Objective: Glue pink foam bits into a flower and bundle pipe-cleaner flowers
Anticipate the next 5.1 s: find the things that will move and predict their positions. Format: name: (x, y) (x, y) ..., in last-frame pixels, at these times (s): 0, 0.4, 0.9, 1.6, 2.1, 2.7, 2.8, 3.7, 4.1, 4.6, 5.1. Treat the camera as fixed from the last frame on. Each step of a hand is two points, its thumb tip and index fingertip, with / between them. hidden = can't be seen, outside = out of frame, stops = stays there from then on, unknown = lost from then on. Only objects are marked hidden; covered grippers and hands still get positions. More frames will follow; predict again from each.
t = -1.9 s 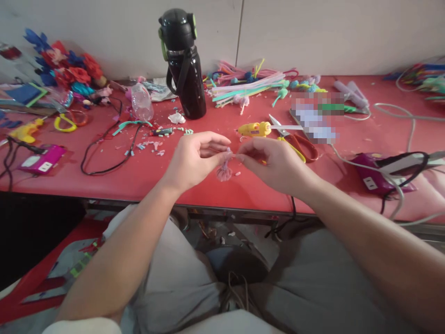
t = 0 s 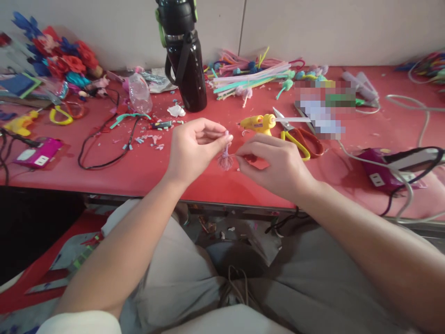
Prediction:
pink pipe-cleaner flower: (226, 158) (225, 158) (223, 157) (224, 150) (227, 152) (229, 154) (228, 154) (216, 141) (216, 136) (213, 141) (214, 141)
yellow hot glue gun: (261, 122) (261, 122) (261, 122) (261, 122) (261, 122) (261, 122) (261, 122) (259, 125) (255, 126) (261, 131) (252, 143)
left hand: (235, 138)/(224, 134) (233, 138)/(223, 135) (230, 137)/(223, 137) (228, 128)/(218, 127) (236, 131)/(224, 130) (237, 138)/(228, 134) (235, 137)/(227, 133) (208, 127)/(209, 120) (210, 127)/(213, 121) (214, 127)/(216, 120) (214, 128)/(216, 122)
right hand: (239, 157)/(235, 164) (238, 160)/(232, 167) (237, 161)/(230, 171) (235, 156)/(236, 156) (224, 160)/(233, 157) (227, 160)/(232, 160) (227, 160)/(233, 160) (251, 144)/(264, 145) (249, 145)/(259, 149) (250, 151)/(254, 154) (241, 156)/(248, 164)

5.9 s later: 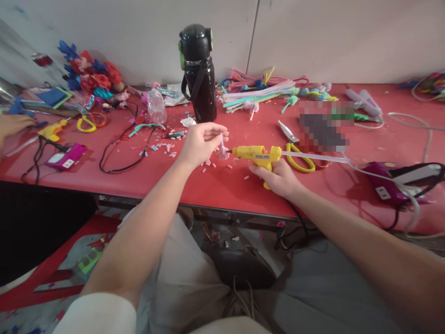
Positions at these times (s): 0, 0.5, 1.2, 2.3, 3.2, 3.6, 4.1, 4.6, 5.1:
pink pipe-cleaner flower: (223, 150) (213, 143) (207, 146) (239, 177) (238, 180) (236, 174) (236, 173) (235, 171) (231, 165)
yellow hot glue gun: (259, 154) (267, 142) (265, 136) stops
left hand: (224, 138)/(226, 133) (210, 129)/(210, 122) (207, 132)/(209, 127) (254, 162)/(249, 157) (257, 161)/(248, 164) (249, 157)/(243, 154) (247, 155)/(241, 152) (241, 151)/(238, 150) (236, 149)/(234, 146)
right hand: (249, 166)/(254, 170) (259, 157)/(263, 159) (249, 169)/(253, 171) (253, 150)/(251, 154) (251, 156)/(250, 163) (254, 159)/(251, 166) (246, 168)/(242, 173) (245, 171)/(238, 176) (251, 166)/(248, 172)

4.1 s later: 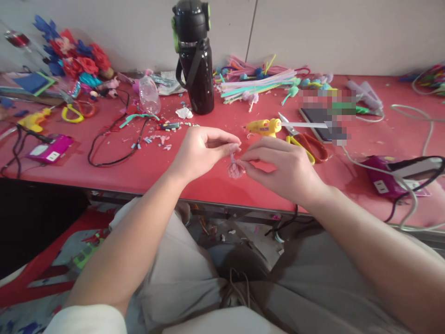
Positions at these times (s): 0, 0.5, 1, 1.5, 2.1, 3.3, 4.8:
pink pipe-cleaner flower: (234, 167) (232, 164) (228, 158) (231, 160) (233, 161) (214, 151) (215, 154)
yellow hot glue gun: (266, 127) (266, 127) (266, 127) (266, 127) (266, 127) (268, 137) (255, 157)
left hand: (246, 147)/(240, 144) (240, 143)/(236, 142) (234, 141)/(232, 138) (240, 143)/(239, 138) (244, 145)/(242, 142) (222, 135)/(217, 131) (218, 136)/(214, 136)
right hand: (245, 161)/(240, 167) (244, 165)/(236, 170) (250, 159)/(247, 165) (233, 159)/(243, 168) (233, 160)/(244, 169) (256, 150)/(262, 153) (241, 167)/(251, 174)

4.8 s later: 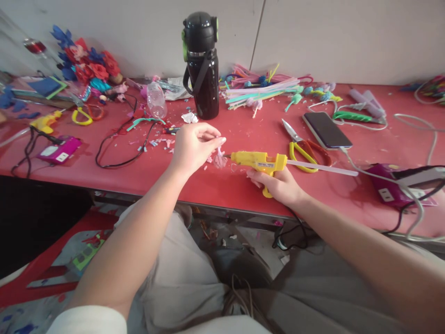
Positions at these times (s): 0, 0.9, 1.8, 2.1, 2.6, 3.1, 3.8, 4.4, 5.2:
pink pipe-cleaner flower: (220, 158) (201, 144) (199, 146) (197, 146) (208, 155) (234, 178) (234, 180) (237, 178) (235, 175)
yellow hot glue gun: (261, 162) (272, 142) (269, 136) stops
left hand: (223, 141)/(220, 140) (201, 124)/(198, 123) (203, 126)/(199, 124) (199, 128)/(198, 125) (214, 138)/(212, 136) (245, 161)/(247, 160) (245, 161)/(246, 163) (253, 159)/(245, 162) (250, 154)/(239, 157)
right hand: (246, 171)/(256, 178) (259, 155)/(258, 152) (219, 157)/(219, 161) (210, 158)/(212, 161) (235, 158)/(232, 158) (248, 152)/(249, 156) (250, 157)/(247, 162) (255, 156)/(252, 162) (246, 175)/(239, 183)

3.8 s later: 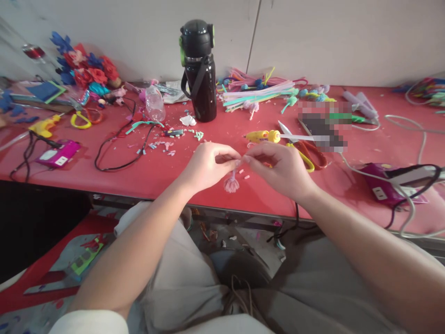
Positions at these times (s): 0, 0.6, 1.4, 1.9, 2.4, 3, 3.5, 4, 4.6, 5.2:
pink pipe-cleaner flower: (232, 182) (235, 179) (233, 177) (232, 174) (231, 166) (234, 168) (226, 164) (220, 160) (216, 157) (216, 159)
yellow hot glue gun: (265, 136) (265, 136) (265, 136) (265, 136) (265, 136) (265, 136) (265, 136) (265, 139) (258, 157) (256, 158)
left hand: (242, 163)/(243, 165) (250, 161)/(243, 164) (247, 156)/(237, 159) (243, 153)/(234, 157) (236, 143)/(230, 148) (240, 148)/(235, 153) (232, 144)/(228, 148) (223, 142)/(220, 140) (217, 140)/(215, 141) (219, 141)/(216, 142)
right hand: (247, 159)/(244, 164) (251, 158)/(249, 164) (243, 177)/(237, 184) (245, 177)/(239, 186) (234, 170)/(240, 180) (232, 168)/(240, 182) (247, 174)/(256, 183) (256, 154)/(270, 155) (249, 172)/(256, 173) (246, 173)/(256, 173)

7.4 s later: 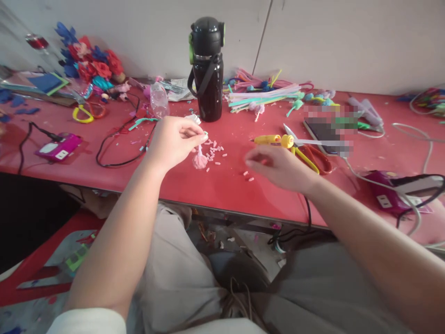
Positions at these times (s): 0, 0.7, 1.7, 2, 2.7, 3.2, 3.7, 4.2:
pink pipe-cleaner flower: (200, 158) (200, 163) (239, 182) (240, 185) (243, 163) (244, 163) stops
left hand: (207, 139)/(204, 138) (212, 145)/(207, 146) (255, 162)/(247, 166) (249, 163)/(246, 169) (247, 146)/(238, 152) (251, 143)/(238, 152) (254, 141)/(237, 149) (249, 152)/(236, 152)

